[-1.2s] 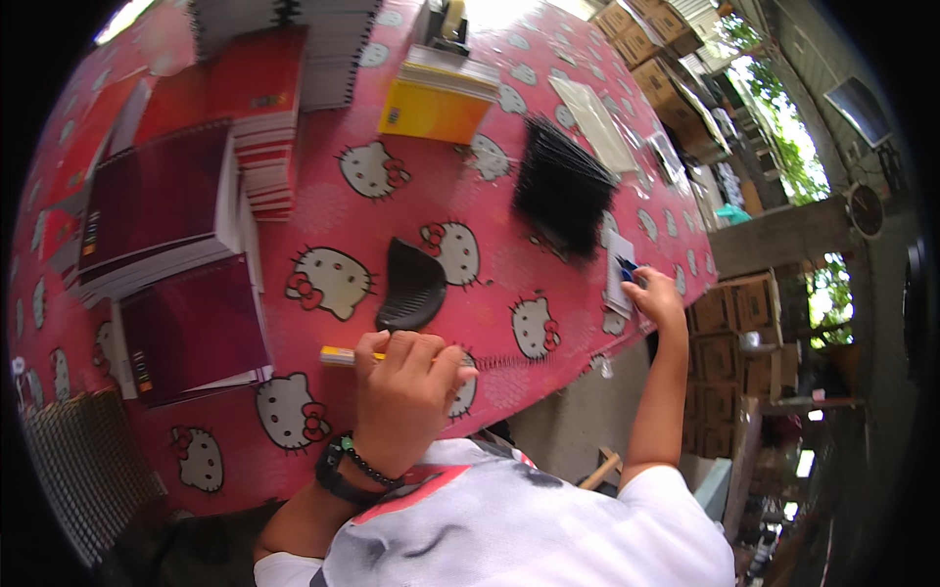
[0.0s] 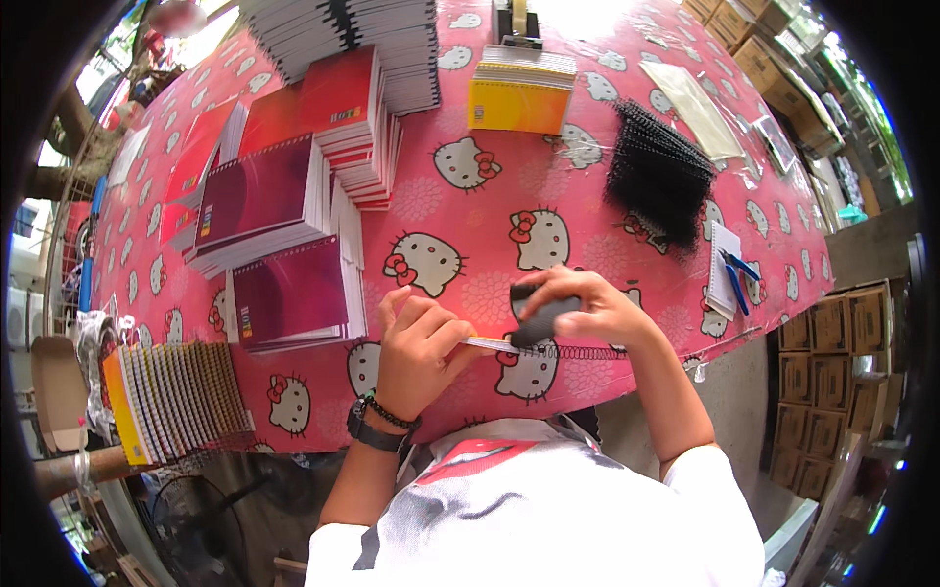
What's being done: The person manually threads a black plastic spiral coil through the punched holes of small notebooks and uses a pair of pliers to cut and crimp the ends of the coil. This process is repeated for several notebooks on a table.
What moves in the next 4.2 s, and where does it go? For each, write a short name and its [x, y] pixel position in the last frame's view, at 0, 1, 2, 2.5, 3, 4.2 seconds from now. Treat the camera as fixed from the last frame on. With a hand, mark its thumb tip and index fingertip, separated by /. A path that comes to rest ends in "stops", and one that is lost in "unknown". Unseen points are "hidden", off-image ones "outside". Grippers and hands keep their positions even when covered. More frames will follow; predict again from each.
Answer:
small yellow notebook: [455, 336] [461, 330] [460, 331] [457, 327] [461, 334] [484, 329]
curved black rubber pad: [540, 316] [576, 338] [558, 267] [555, 272] [553, 341] [533, 323]
left hand: [481, 349]/[464, 334] [495, 347]/[478, 334] [515, 351]/[515, 335] [530, 365]/[519, 339] [496, 354]/[485, 334] [486, 339]/[446, 304]
right hand: [559, 343]/[528, 320] [607, 345]/[560, 318] [549, 304]/[560, 251] [555, 308]/[559, 260] [575, 359]/[543, 325] [575, 322]/[531, 308]

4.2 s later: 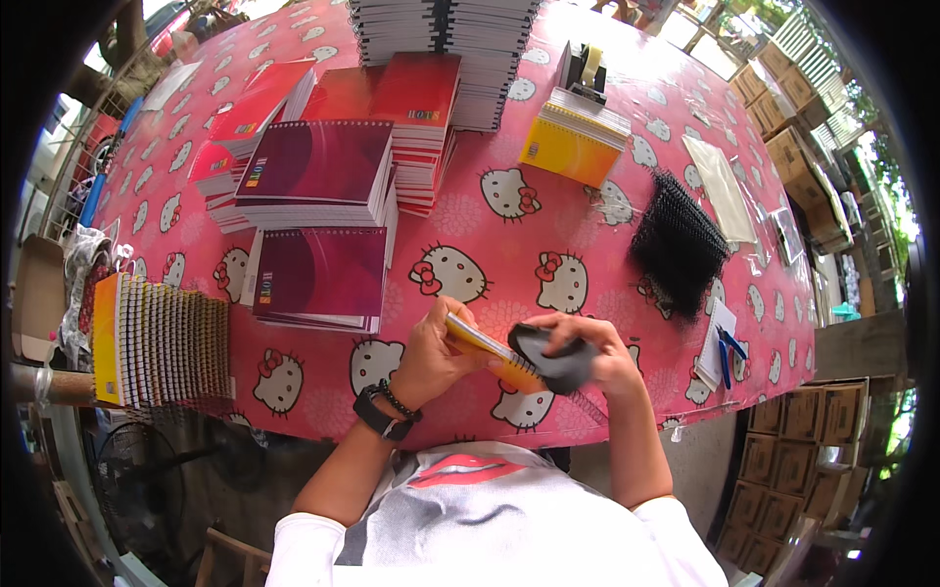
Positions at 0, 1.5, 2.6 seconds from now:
black plastic spiral coil: [570, 396] [562, 398] [529, 364]
curved black rubber pad: [554, 358] [557, 340] [540, 311]
right hand: [589, 365]/[545, 344] [577, 378]/[558, 342] [539, 340]/[553, 293]

